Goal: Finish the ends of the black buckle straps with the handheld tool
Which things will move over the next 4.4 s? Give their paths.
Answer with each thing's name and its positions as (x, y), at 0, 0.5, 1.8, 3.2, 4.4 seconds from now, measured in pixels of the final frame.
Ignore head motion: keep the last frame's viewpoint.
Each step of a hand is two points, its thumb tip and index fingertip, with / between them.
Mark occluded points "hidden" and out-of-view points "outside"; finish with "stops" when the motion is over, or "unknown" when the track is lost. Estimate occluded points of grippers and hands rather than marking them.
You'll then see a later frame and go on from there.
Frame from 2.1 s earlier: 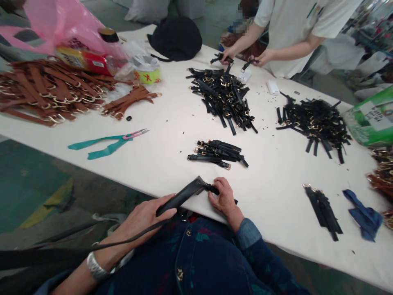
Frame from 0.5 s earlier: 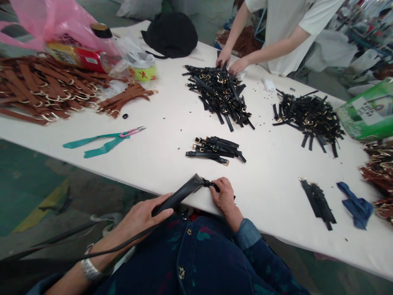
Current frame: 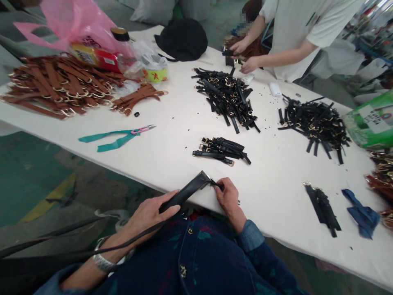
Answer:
black corded handheld trimmer: (185, 192) (182, 195) (186, 193) (182, 201) (184, 199)
black strap with gold buckle: (220, 187) (220, 193) stops
left hand: (180, 205)/(182, 190) (175, 209)/(181, 194) (178, 207)/(185, 190) (174, 218)/(180, 200) (177, 214)/(182, 198)
right hand: (218, 187)/(218, 186) (216, 195)/(212, 196) (218, 194)/(216, 192) (215, 195)/(214, 197) (211, 194)/(210, 194)

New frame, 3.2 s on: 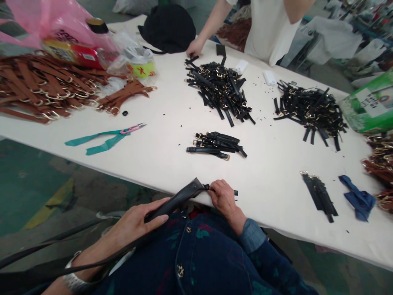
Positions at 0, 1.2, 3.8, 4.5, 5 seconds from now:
black corded handheld trimmer: (176, 200) (178, 198) hidden (188, 189) (183, 195)
right hand: (211, 191)/(210, 193) (207, 190)/(206, 190) (213, 179)/(211, 183) (213, 191)/(213, 185) (212, 192)/(211, 188)

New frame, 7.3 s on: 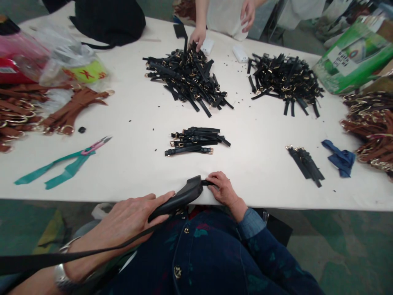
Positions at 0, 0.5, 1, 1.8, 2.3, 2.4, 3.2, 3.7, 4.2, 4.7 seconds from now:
black corded handheld trimmer: (179, 198) (183, 193) (178, 193) (169, 188) (165, 194) (167, 193) (166, 200) (164, 206) (170, 197) (164, 201)
left hand: (170, 214)/(176, 196) (173, 208)/(178, 190) (169, 206)/(177, 189) (159, 202)/(168, 186) (155, 208)/(167, 193) (158, 207)/(170, 192) (159, 216)/(169, 199) (154, 222)/(163, 201) (163, 213)/(173, 193) (155, 217)/(168, 197)
right hand: (210, 187)/(205, 180) (211, 184)/(205, 180) (210, 185)/(204, 180) (211, 187)/(206, 181) (206, 186)/(203, 181) (206, 186)/(203, 181) (206, 189)/(203, 189) (206, 188)/(206, 189) (205, 188)/(205, 189) (208, 191)/(208, 185)

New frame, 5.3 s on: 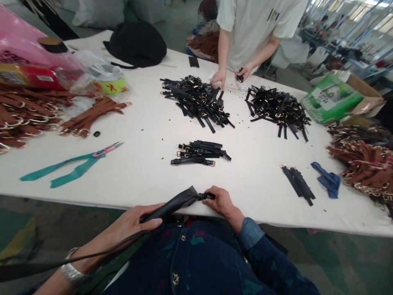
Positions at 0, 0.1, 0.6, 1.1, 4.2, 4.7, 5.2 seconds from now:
black strap with gold buckle: (210, 196) (209, 197) (211, 197) (210, 199) (291, 191) stops
black strap with gold buckle: (200, 161) (200, 161) (200, 161) (200, 161) (226, 184) (228, 190) (210, 192)
left hand: (166, 220)/(177, 203) (166, 221)/(177, 203) (166, 221)/(177, 203) (164, 222)/(175, 203) (161, 225)/(164, 206) (165, 222)/(167, 203) unknown
right hand: (205, 202)/(204, 196) (205, 202)/(204, 196) (207, 202)/(204, 197) (205, 202)/(203, 196) (224, 184)/(227, 189) (221, 196)/(215, 191) (201, 195)/(201, 188)

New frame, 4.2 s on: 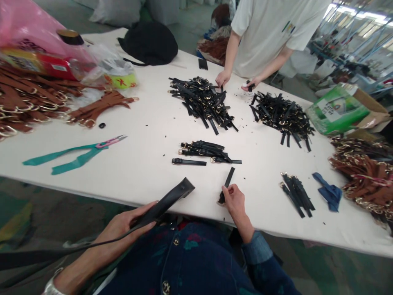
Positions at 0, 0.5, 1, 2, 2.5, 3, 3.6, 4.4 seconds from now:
black corded handheld trimmer: (166, 202) (170, 201) (171, 201) (174, 201) (174, 202) (174, 201) stops
black strap with gold buckle: (226, 186) (229, 192) (210, 192) stops
right hand: (224, 187)/(227, 192) (220, 199)/(215, 193) (200, 195)/(200, 188) (205, 197)/(204, 192) (206, 198)/(204, 192) (206, 198)/(205, 194) (209, 199)/(208, 196) (209, 199)/(208, 195)

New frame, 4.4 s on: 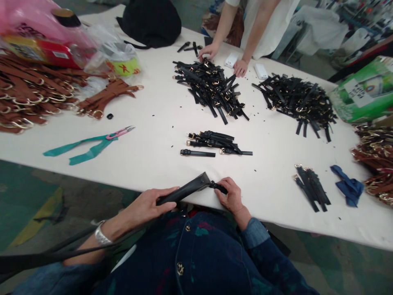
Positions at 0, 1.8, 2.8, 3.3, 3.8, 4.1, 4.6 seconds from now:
black corded handheld trimmer: (185, 190) (162, 188) (177, 187) (175, 188) (176, 191) (175, 187) (179, 184)
black strap with gold buckle: (222, 188) (214, 186) (218, 186) stops
left hand: (176, 204)/(182, 189) (150, 207)/(156, 188) (169, 200)/(176, 186) (166, 200)/(176, 188) (167, 202)/(175, 189) (166, 198)/(176, 186) (169, 194)/(179, 184)
right hand: (218, 191)/(217, 187) (208, 187)/(206, 184) (211, 184)/(209, 186) (208, 180)/(208, 183) (209, 179)/(209, 181) stops

